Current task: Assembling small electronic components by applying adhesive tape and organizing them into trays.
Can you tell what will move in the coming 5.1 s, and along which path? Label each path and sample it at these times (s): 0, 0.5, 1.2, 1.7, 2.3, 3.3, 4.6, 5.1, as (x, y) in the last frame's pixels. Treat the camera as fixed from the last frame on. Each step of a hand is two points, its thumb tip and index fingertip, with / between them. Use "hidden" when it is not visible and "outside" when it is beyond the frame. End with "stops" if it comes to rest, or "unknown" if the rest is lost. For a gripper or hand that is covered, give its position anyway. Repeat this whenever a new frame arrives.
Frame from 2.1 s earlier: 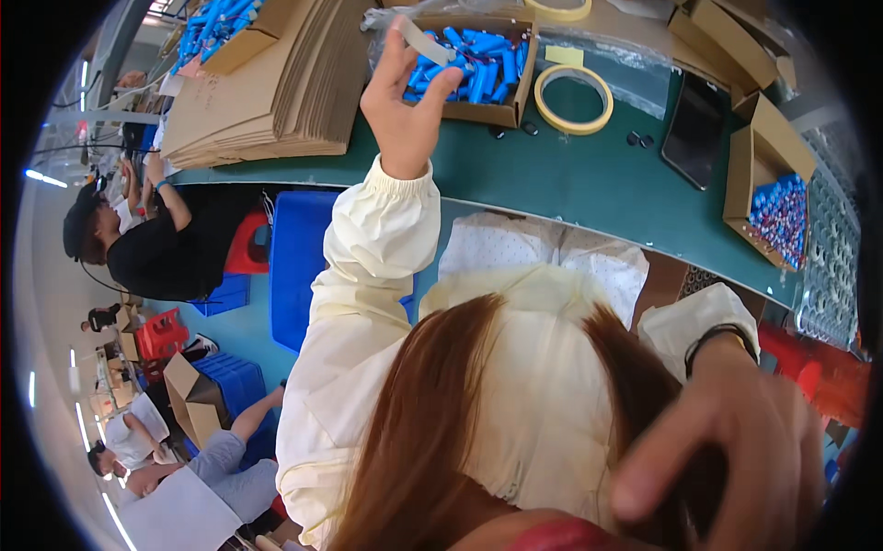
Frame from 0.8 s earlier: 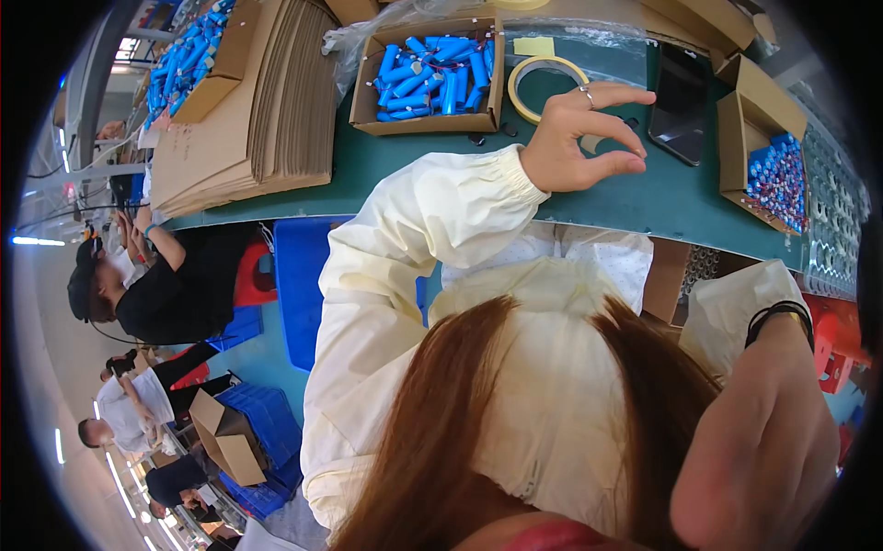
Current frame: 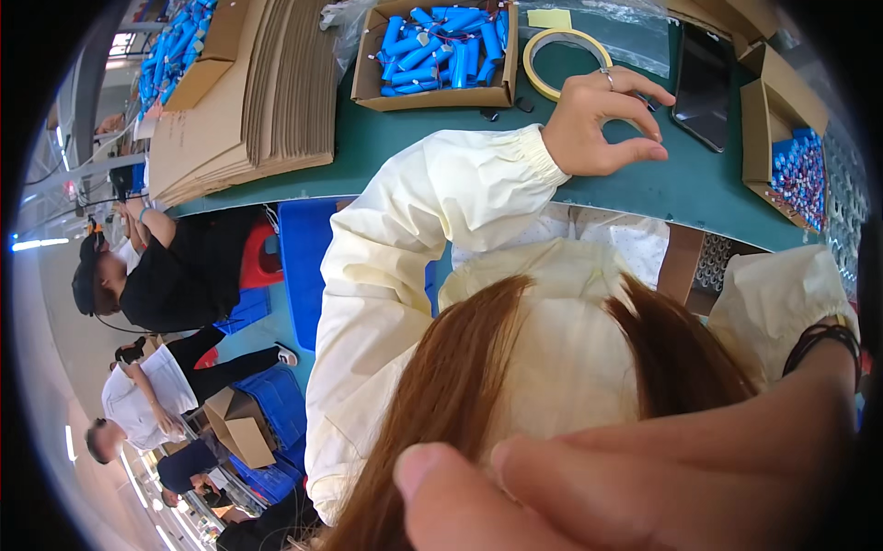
long strip of masking tape: hidden hidden hidden hidden hidden (608, 73) (606, 94) (598, 105)
left hand: (653, 151)/(651, 138) (655, 151)/(650, 138) (655, 151)/(645, 137) (651, 147)/(643, 134) (612, 79)/(626, 84) (605, 80)/(613, 62) (608, 95)/(618, 38) (611, 95)/(631, 69)
right hand: outside/(657, 491) outside/(590, 510) outside outside (718, 135)/(731, 126) (640, 62)/(623, 58) (624, 86)/(624, 93) (624, 87)/(613, 105)

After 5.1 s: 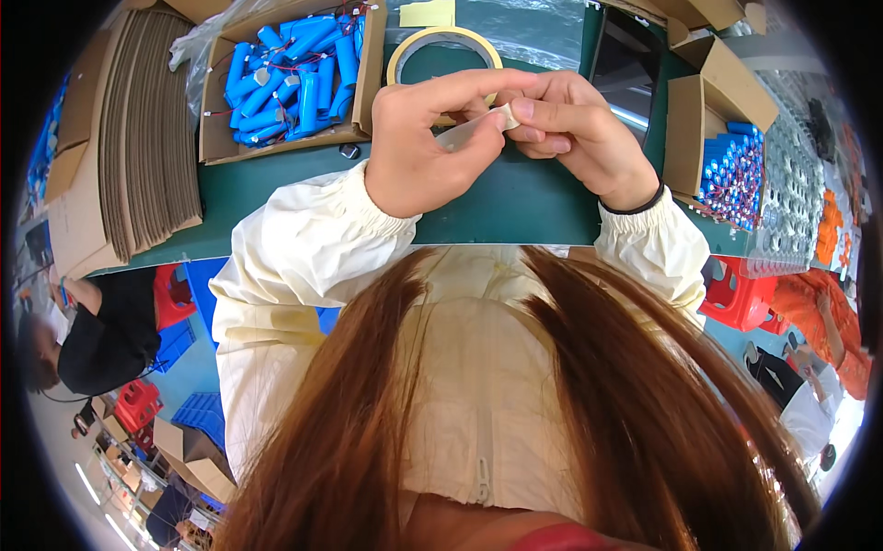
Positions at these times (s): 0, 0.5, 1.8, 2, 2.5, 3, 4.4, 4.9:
long strip of masking tape: (477, 128) (468, 106) (460, 66) (458, 63) (458, 63) (477, 67) hidden (470, 126)
left hand: (495, 113)/(525, 78) (482, 108)/(507, 60) (465, 82)/(469, 75) (463, 83)/(464, 82) (470, 103)/(469, 97) (484, 116)/(488, 102) unknown
right hand: (514, 104)/(498, 123) (645, 56)/(623, 61) (540, 119)/(480, 82) (526, 122)/(476, 79) (524, 106)/(521, 68) (518, 123)/(530, 118) (739, 119)/(774, 97) (781, 147)/(835, 152)

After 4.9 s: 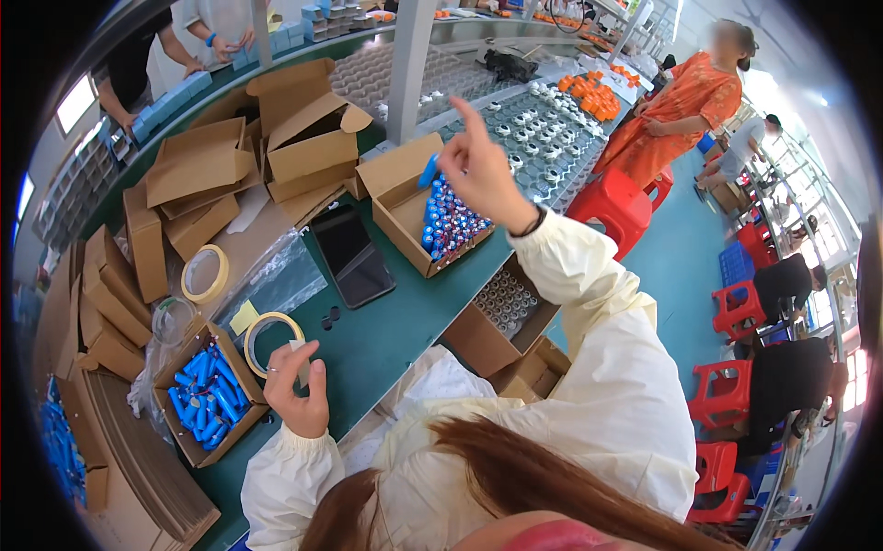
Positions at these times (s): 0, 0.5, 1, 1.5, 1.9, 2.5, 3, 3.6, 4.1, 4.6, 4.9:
long strip of masking tape: (304, 364) (283, 338) (281, 333) (275, 336) (271, 336) (271, 337) (271, 339) (275, 338) (278, 341) (262, 342) (262, 341)
blue battery with wires: (429, 171) (303, 346) (299, 343) (309, 350) (307, 347) (306, 347) (306, 347) (309, 348) (312, 352) (299, 351) (299, 352)
small piece of masking tape: hidden hidden (275, 295) (303, 329) (304, 332) (307, 337) (308, 338) (315, 341) (311, 342) stops
left hand: (314, 361)/(311, 349) (317, 356)/(292, 335) (301, 352)/(292, 339) (310, 356)/(302, 340) (309, 354)/(299, 339) unknown
right hand: (446, 159)/(460, 101) (312, 345)/(265, 271) (303, 279)/(282, 293) (308, 316)/(308, 323) (306, 321)/(309, 326) (308, 327)/(310, 330) (311, 329)/(309, 325) (315, 332)/(314, 328) (320, 357)/(301, 334) (314, 349)/(296, 325) (312, 349)/(293, 333)

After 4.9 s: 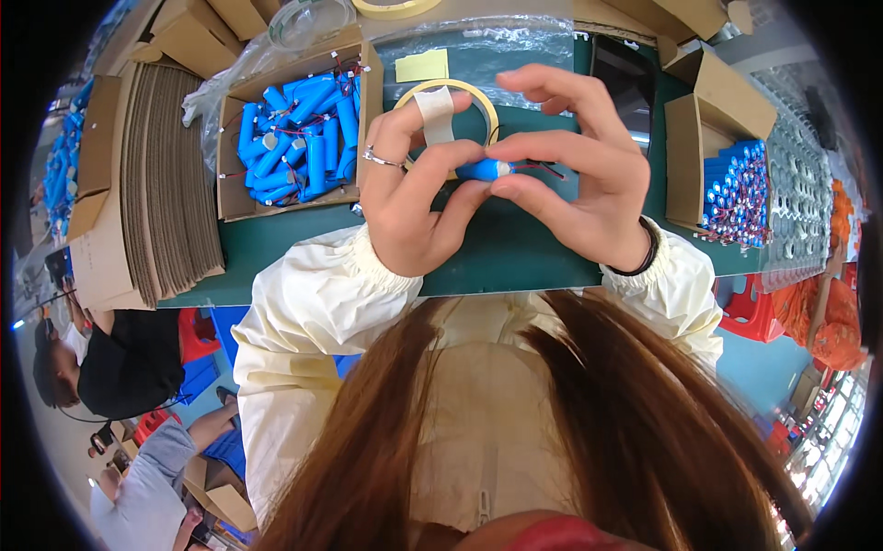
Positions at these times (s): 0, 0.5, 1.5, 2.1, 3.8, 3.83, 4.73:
long strip of masking tape: (436, 114) (433, 108) (313, 66) hidden (545, 176) (544, 178) hidden
blue battery with wires: (483, 171) (484, 161) (375, 100) hidden hidden hidden hidden
small piece of masking tape: (502, 169) (497, 159) (397, 86) hidden hidden hidden hidden
left hand: (477, 177)/(473, 151) (482, 168)/(470, 144) (383, 108)/(365, 88) (281, 101)/(274, 88) (534, 205)/(553, 193) (531, 205)/(550, 194) (520, 206)/(541, 199)
right hand: (508, 184)/(504, 147) (492, 174)/(490, 144) (482, 142)/(482, 92) (495, 116)/(504, 80) unknown

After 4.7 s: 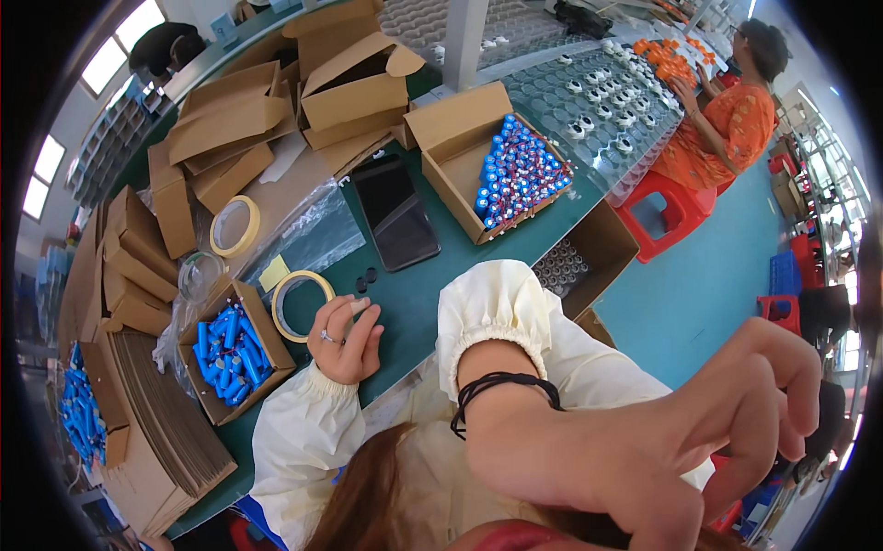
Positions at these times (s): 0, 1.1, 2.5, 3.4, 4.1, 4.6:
long strip of masking tape: hidden (354, 307) (298, 299) hidden hidden hidden
left hand: (371, 321)/(374, 308) (369, 321)/(371, 308) (292, 303)/(267, 284) (278, 270)/(264, 255) (311, 291)/(304, 278) (344, 291)/(346, 277)
right hand: (736, 466)/(786, 444) (750, 509)/(791, 499) (299, 289)/(296, 285) (298, 292)/(294, 287) (311, 306)/(303, 291) (345, 276)/(357, 276)

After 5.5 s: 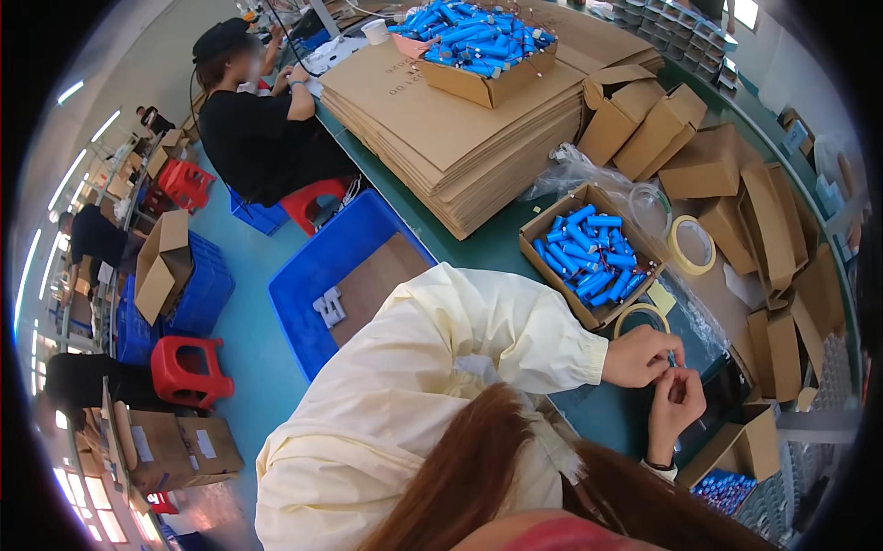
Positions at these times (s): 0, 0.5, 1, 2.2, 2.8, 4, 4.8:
left hand: (661, 366)/(674, 361) (659, 374)/(670, 376) (655, 373)/(668, 379) (660, 364)/(677, 366) (662, 381)/(673, 380) (664, 369)/(676, 372) (657, 359)/(668, 361)
right hand: (669, 369)/(669, 377) (666, 370)/(666, 375) (660, 371)/(659, 372) (674, 375)/(661, 378) (665, 373)/(660, 378) (665, 370)/(664, 370) (726, 435)/(735, 427)

